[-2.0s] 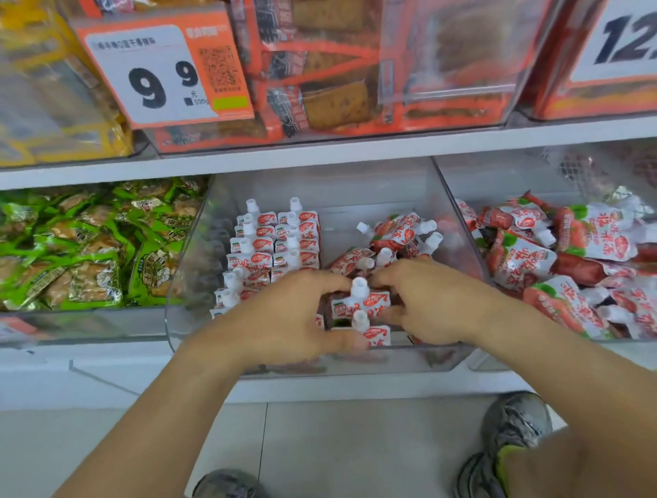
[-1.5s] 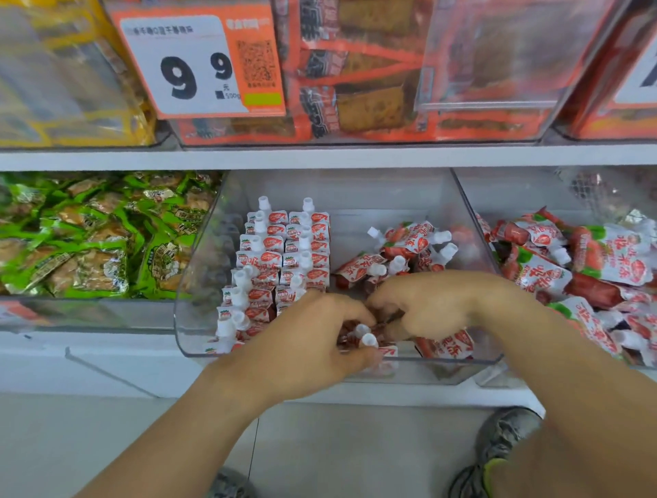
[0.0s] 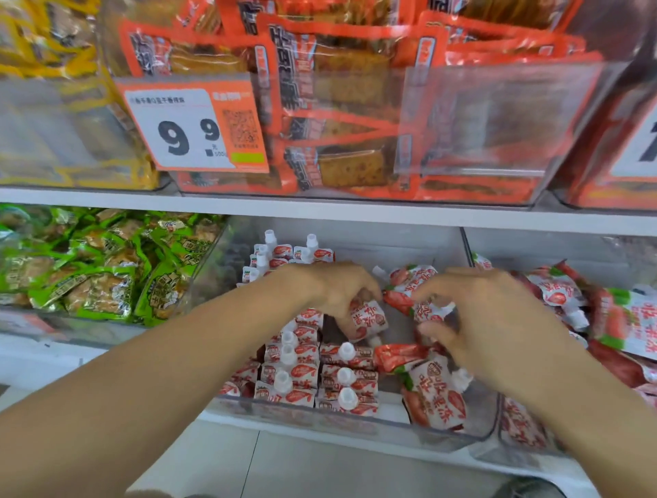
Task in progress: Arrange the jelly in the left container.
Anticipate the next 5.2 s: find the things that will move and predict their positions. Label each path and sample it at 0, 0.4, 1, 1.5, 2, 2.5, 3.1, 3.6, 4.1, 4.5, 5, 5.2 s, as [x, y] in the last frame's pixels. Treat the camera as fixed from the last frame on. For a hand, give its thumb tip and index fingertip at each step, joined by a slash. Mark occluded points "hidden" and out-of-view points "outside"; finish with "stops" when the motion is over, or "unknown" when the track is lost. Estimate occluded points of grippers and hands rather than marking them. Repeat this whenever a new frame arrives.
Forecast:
red and white jelly pouch: [366, 318] [366, 301] [356, 327] [354, 338] [345, 338] stops
red and white jelly pouch: [398, 356] [397, 359] [401, 331] [380, 301] [363, 317] [365, 311] [341, 319] [339, 323] [332, 323] [337, 322] hidden hidden
left hand: [357, 340]/[378, 303] [354, 315]/[372, 294] [353, 327]/[372, 317] [346, 334]/[366, 333] [327, 429]/[312, 354] [320, 427]/[307, 359] [301, 435]/[301, 363] [308, 430]/[300, 362] [305, 420]/[301, 373] [302, 425]/[298, 364] [370, 409]/[372, 312] [365, 412]/[364, 337]
right hand: [416, 333]/[405, 303] [416, 365]/[403, 337] [420, 318]/[398, 296] [370, 276]/[387, 262] [388, 345]/[350, 309] [381, 340]/[362, 305] [340, 302]/[334, 312] [320, 313]/[322, 317] [329, 323]/[335, 307] [321, 326]/[325, 311] [377, 338]/[350, 318] [411, 362]/[401, 327]

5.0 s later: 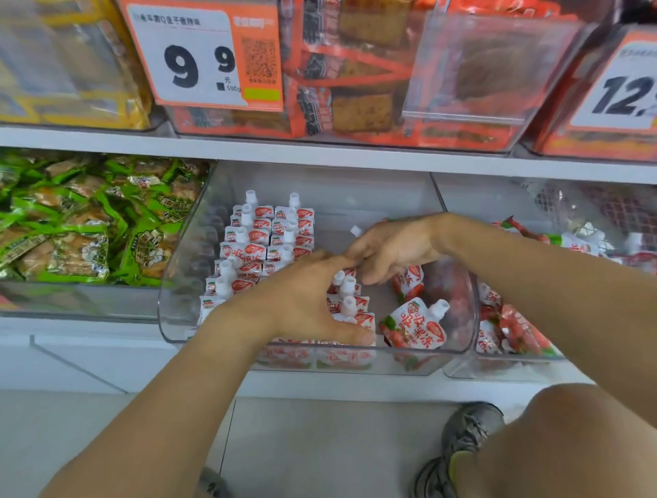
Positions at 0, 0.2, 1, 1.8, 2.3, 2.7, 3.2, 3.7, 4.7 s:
red and white jelly pouch: [414, 325] [414, 325] [414, 325] [414, 325] [414, 325] [414, 325] [401, 278] [334, 224] [335, 244]
red and white jelly pouch: [409, 280] [407, 282] [345, 252] [334, 259] [338, 261] [343, 259] [341, 261] [339, 260] [336, 258]
left hand: [372, 338]/[364, 259] [369, 340]/[358, 282] [370, 335]/[361, 281] [363, 327]/[348, 257] [368, 316]/[347, 255] [368, 280]/[349, 249] [364, 278]/[344, 257] [348, 276]/[336, 239] [322, 273]/[307, 232]
right hand: [365, 285]/[338, 271] [399, 302]/[386, 275] [334, 248]/[332, 238] [339, 262]/[321, 255] [350, 273]/[321, 268] [371, 273]/[343, 273] [414, 286]/[411, 259] [349, 229]/[347, 215] [374, 247]/[359, 225]

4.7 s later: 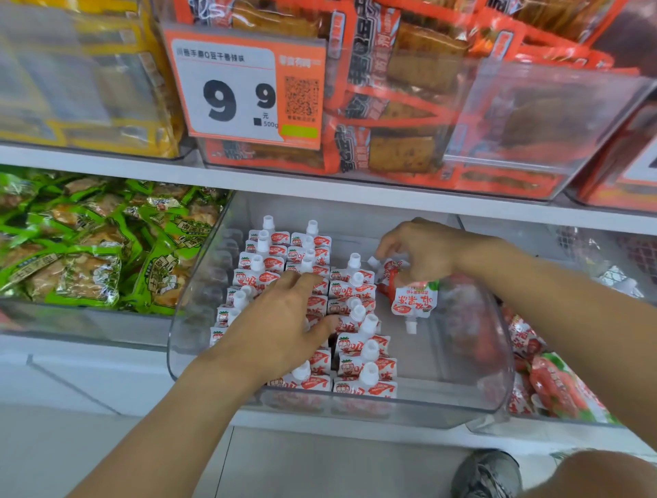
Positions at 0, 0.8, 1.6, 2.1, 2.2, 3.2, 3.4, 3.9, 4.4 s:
red and white jelly pouch: [414, 296] [438, 303] [344, 294] [324, 286] [318, 283] [301, 267] [301, 267] [362, 279] [353, 250]
red and white jelly pouch: [389, 277] [389, 277] [398, 284] [396, 286] [400, 289] [352, 262] stops
left hand: [342, 311]/[327, 265] [356, 298]/[348, 271] [346, 281]/[330, 269] [324, 277]/[314, 266] [318, 273]/[310, 262] [301, 264]/[289, 255] [301, 262]/[287, 253] [362, 284]/[354, 252] [360, 347]/[352, 296]
right hand: [394, 283]/[378, 258] [439, 298]/[439, 270] [405, 285]/[388, 263] [401, 313]/[395, 267] [400, 315]/[401, 269] [361, 262]/[348, 255] [364, 263]/[346, 257] [367, 303]/[361, 270] [359, 246]/[363, 232]

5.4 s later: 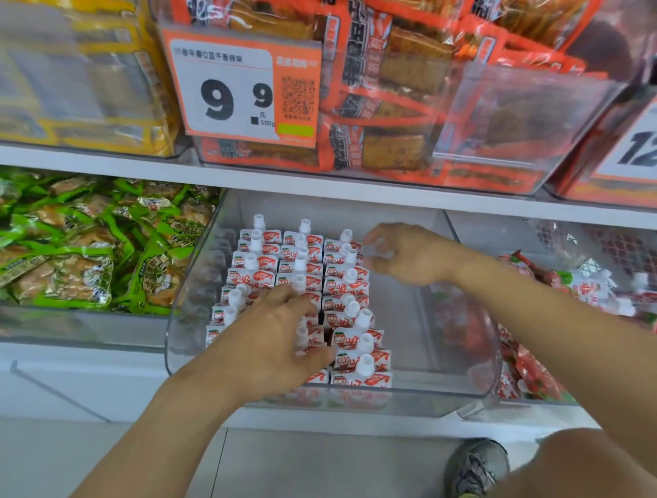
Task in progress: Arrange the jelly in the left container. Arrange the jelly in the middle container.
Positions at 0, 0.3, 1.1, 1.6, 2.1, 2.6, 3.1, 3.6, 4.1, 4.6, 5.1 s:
red and white jelly pouch: hidden hidden [571, 371] [556, 360] [561, 290] [525, 290] [546, 290] [533, 287] [559, 286] [546, 305] [520, 283]
red and white jelly pouch: hidden hidden hidden hidden [588, 390] [542, 381] [610, 316] [595, 338] [535, 381] stops
left hand: [339, 351]/[324, 302] [333, 363]/[325, 304] [590, 368]/[578, 338] [555, 371]/[534, 344] [567, 323]/[545, 271] [538, 326]/[519, 275] [570, 326]/[541, 281] [556, 314]/[519, 278] [579, 305]/[566, 267] [568, 305]/[561, 278] [506, 281]/[510, 257]
right hand: [361, 261]/[365, 245] [344, 341]/[338, 317] [578, 370]/[573, 341] [595, 372]/[580, 314] [575, 311]/[573, 296] [525, 384]/[502, 355] [610, 317]/[602, 293] [584, 357]/[585, 334] [545, 366]/[517, 368] [568, 343]/[549, 303] [471, 337]/[467, 295]

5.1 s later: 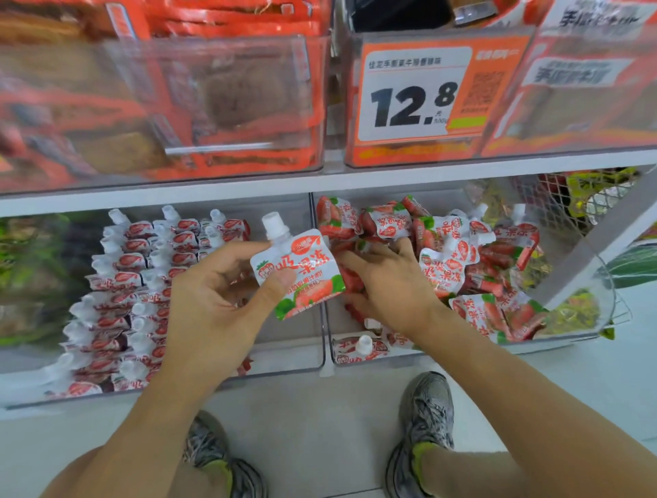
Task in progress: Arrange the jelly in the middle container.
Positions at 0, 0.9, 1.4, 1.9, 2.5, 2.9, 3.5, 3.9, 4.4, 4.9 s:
red and white jelly pouch: [298, 273] [281, 282] [282, 278] [281, 272] [278, 271] [280, 271] [289, 278] [291, 282] [280, 283] [279, 287]
red and white jelly pouch: hidden [377, 274] [353, 312] [354, 311] [352, 304] [352, 304] [352, 304] [352, 304] [357, 308] [362, 304]
red and white jelly pouch: hidden hidden hidden hidden [422, 330] [414, 327] [422, 334] [388, 267] [381, 252] [381, 252]
left hand: [289, 272]/[289, 247] [279, 273]/[272, 253] [280, 272]/[273, 251] [274, 263]/[271, 245] [274, 261]/[270, 242] [274, 261]/[272, 242] [283, 267]/[281, 251] [288, 268]/[288, 253] [276, 267]/[276, 253] [277, 275]/[277, 259]
right hand: [345, 299]/[339, 259] [387, 304]/[374, 266] [347, 329]/[334, 299] [383, 305]/[371, 289] [400, 313]/[404, 314] [432, 341]/[395, 318] [420, 353]/[406, 335] [407, 265]/[417, 281] [372, 320]/[343, 258] [394, 298]/[368, 280]

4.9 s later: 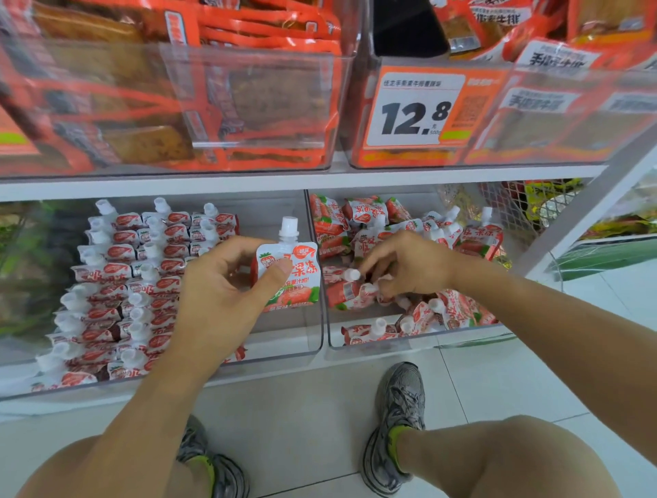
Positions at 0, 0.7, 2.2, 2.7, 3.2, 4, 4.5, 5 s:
red and white jelly pouch: [286, 275] [286, 270] [288, 256] [385, 254] [342, 272] [345, 280] stops
red and white jelly pouch: [352, 295] [355, 315] stops
red and white jelly pouch: [372, 242] [372, 242] [372, 242] hidden hidden [365, 250] [346, 261] [345, 260]
red and white jelly pouch: [340, 275] [343, 291] [347, 300] [354, 298] stops
left hand: [285, 263]/[283, 249] [282, 261]/[281, 245] [275, 248]/[273, 233] [375, 257]/[365, 224] [342, 294]/[320, 254] [340, 291]/[321, 255] stops
right hand: [380, 289]/[357, 273] [391, 326]/[361, 298] [348, 277]/[336, 293] [371, 267]/[371, 239] [340, 277]/[343, 266] [360, 272]/[375, 225] [346, 271]/[340, 256] [359, 219]/[346, 211]

